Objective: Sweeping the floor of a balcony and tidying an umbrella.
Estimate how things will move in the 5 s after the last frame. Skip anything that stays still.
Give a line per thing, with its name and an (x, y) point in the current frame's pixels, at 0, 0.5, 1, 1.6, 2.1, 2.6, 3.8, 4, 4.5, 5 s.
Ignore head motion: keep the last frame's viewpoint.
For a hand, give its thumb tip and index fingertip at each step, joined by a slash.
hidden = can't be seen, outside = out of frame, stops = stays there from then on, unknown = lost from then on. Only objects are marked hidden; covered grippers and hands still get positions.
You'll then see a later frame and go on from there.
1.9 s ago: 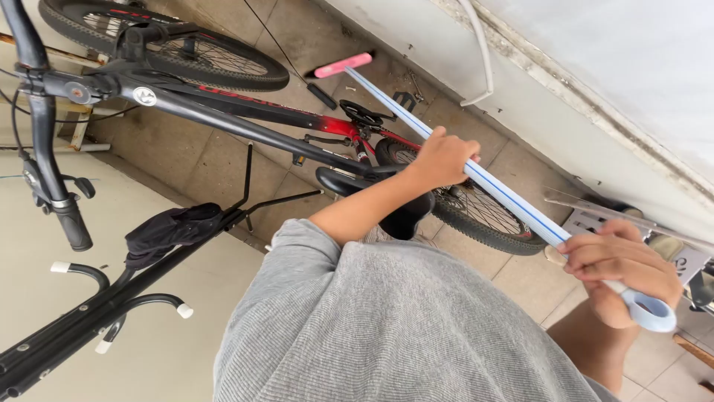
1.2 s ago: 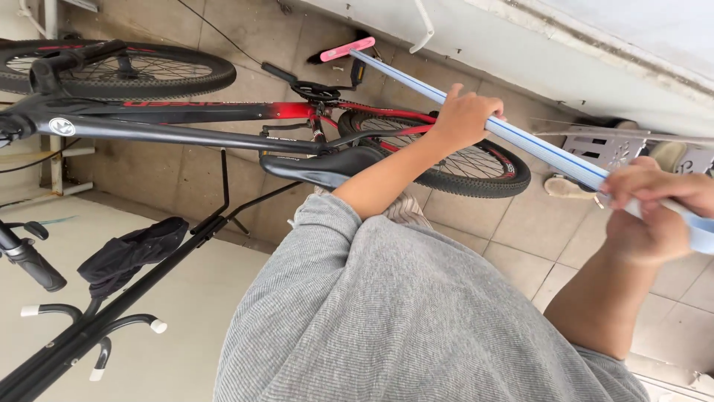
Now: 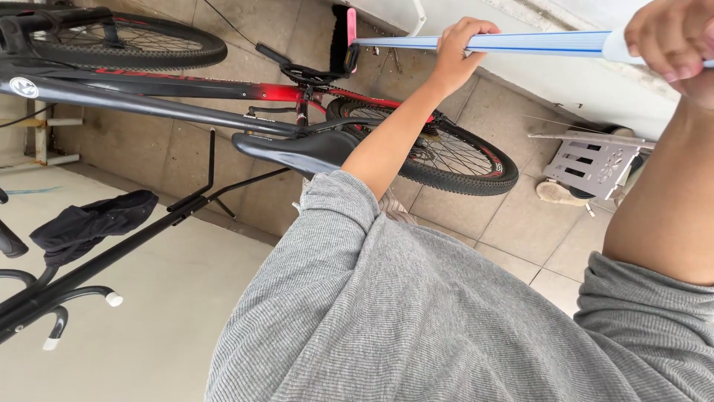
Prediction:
broom with blue handle and pink head: (502, 44) (562, 132) (517, 130) (508, 213) (595, 252) (692, 346) (713, 394) (680, 339) (652, 387) outside
left hand: (486, 50)/(497, 36) (549, 136)/(561, 123) (500, 106)/(487, 107) (499, 184)/(484, 179) (564, 219)/(556, 215) (684, 331)/(677, 321) (640, 337)/(648, 335) (622, 293)/(628, 291) (644, 377)/(645, 368) (597, 360)/(604, 360)
right hand: (705, 23)/(701, 59) outside (662, 215)/(640, 211) (618, 357)/(601, 356) (708, 363)/(693, 373) outside outside outside outside outside

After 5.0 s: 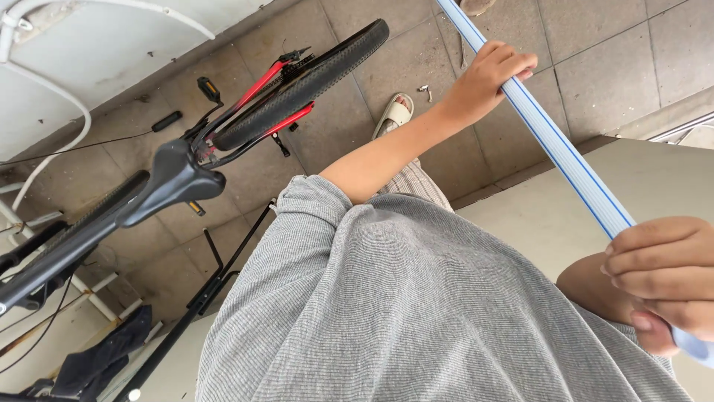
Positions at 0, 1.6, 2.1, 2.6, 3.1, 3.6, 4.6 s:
broom with blue handle and pink head: (535, 117) (643, 155) (588, 120) (599, 174) (618, 157) (554, 167) (588, 149)
left hand: (529, 76)/(530, 68) (629, 129)/(636, 127) (551, 109)/(550, 106) (566, 163)/(543, 162) (580, 143)/(567, 145) (517, 160)/(511, 156) (567, 138)/(550, 137)

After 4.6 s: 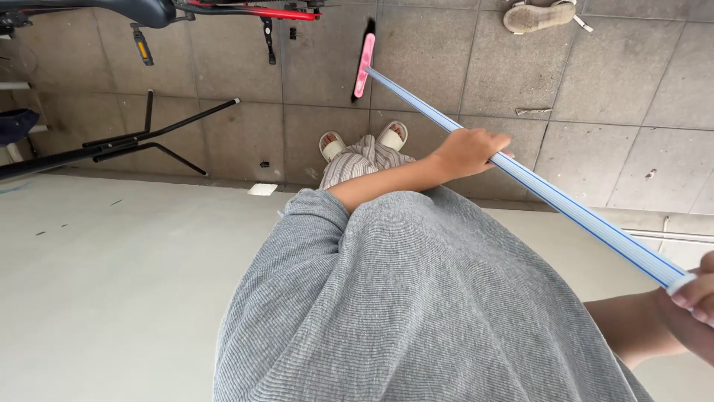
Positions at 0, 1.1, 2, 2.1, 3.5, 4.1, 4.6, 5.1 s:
broom with blue handle and pink head: (513, 169) (545, 147) (609, 104) (611, 90) (260, 223) (328, 186) (138, 187) (254, 191)
left hand: (505, 155)/(492, 147) (528, 128)/(524, 125) (548, 103)/(547, 99) (549, 99)/(550, 93) (242, 191)/(253, 194) (342, 162)/(340, 166) (156, 142)/(155, 150) (268, 155)/(276, 165)
right hand: (685, 283)/(686, 289) outside/(694, 297) outside outside (207, 255)/(188, 251) (214, 179)/(199, 177) (35, 179)/(11, 191) (132, 206)/(116, 208)

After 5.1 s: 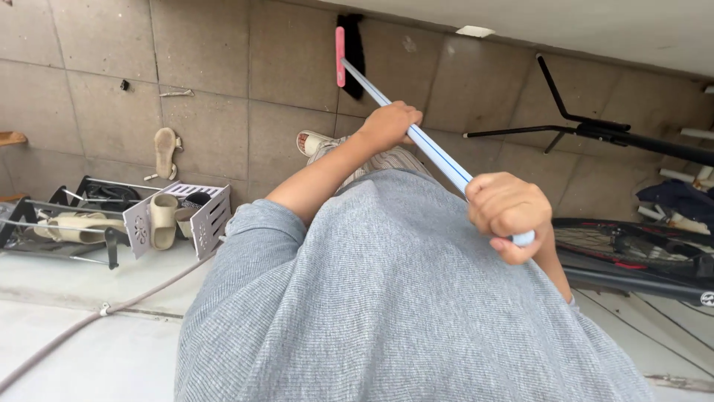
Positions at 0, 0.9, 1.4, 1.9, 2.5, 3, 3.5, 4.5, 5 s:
broom with blue handle and pink head: (422, 140) (382, 128) (129, 68) (6, 1) outside outside outside outside outside
left hand: (417, 138)/(412, 126) (406, 109)/(404, 108) (175, 45)/(166, 52) outside outside outside (65, 38)/(72, 44) (62, 54)/(69, 69) outside
right hand: (488, 235)/(511, 229) (423, 224)/(466, 222) (171, 52)/(213, 51) outside outside outside outside outside outside

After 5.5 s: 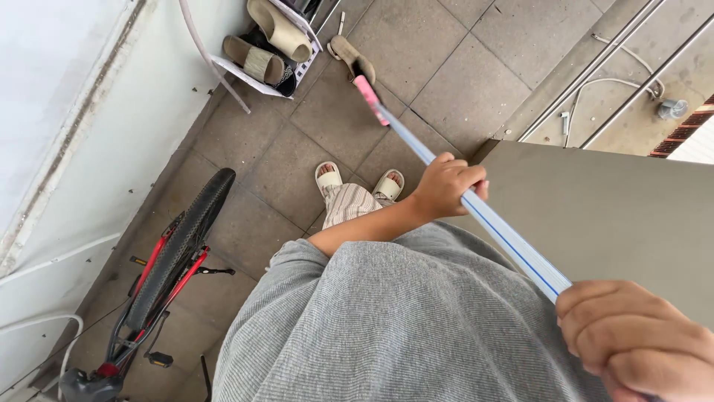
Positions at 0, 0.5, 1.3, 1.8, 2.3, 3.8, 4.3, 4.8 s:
broom with blue handle and pink head: (476, 208) (463, 145) (376, 142) (391, 111) (399, 298) (621, 163) (675, 2) outside
left hand: (483, 180)/(473, 184) (483, 153)/(479, 144) (387, 159)/(397, 142) (406, 124)/(407, 117) (379, 303)/(385, 293) (575, 183)/(578, 175) (626, 44)/(624, 41) outside
right hand: (579, 362)/(621, 370) (446, 200)/(460, 208) (299, 225)/(320, 215) (325, 167)/(337, 166) outside outside/(712, 289) outside outside

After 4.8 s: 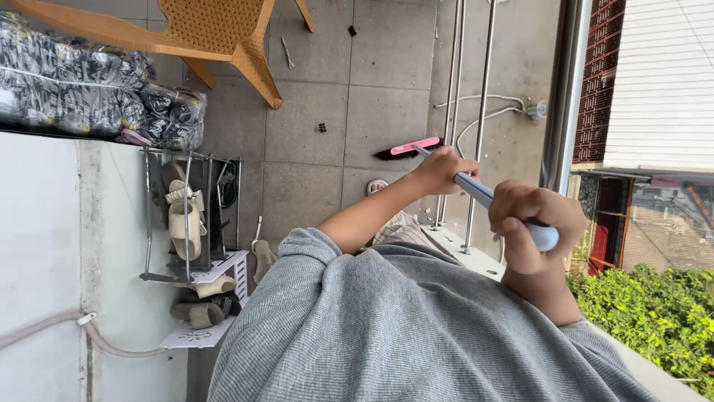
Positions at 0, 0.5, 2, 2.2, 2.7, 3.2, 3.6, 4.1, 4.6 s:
broom with blue handle and pink head: (469, 184) (456, 115) (353, 126) (378, 83) (320, 66) (331, 2) (346, 38) outside (328, 9)
left hand: (468, 179)/(467, 178) (449, 128)/(448, 112) (357, 119)/(355, 121) (399, 73)/(394, 77) (325, 71)/(329, 66) (372, 46)/(372, 45) (367, 81)/(369, 71) (365, 32)/(352, 29) (353, 72)/(353, 63)
right hand: (505, 217)/(518, 228) (640, 149)/(644, 135) (416, 104)/(432, 100) (409, 103)/(431, 102) (367, 79)/(376, 81) outside (405, 1)/(430, 25) outside outside

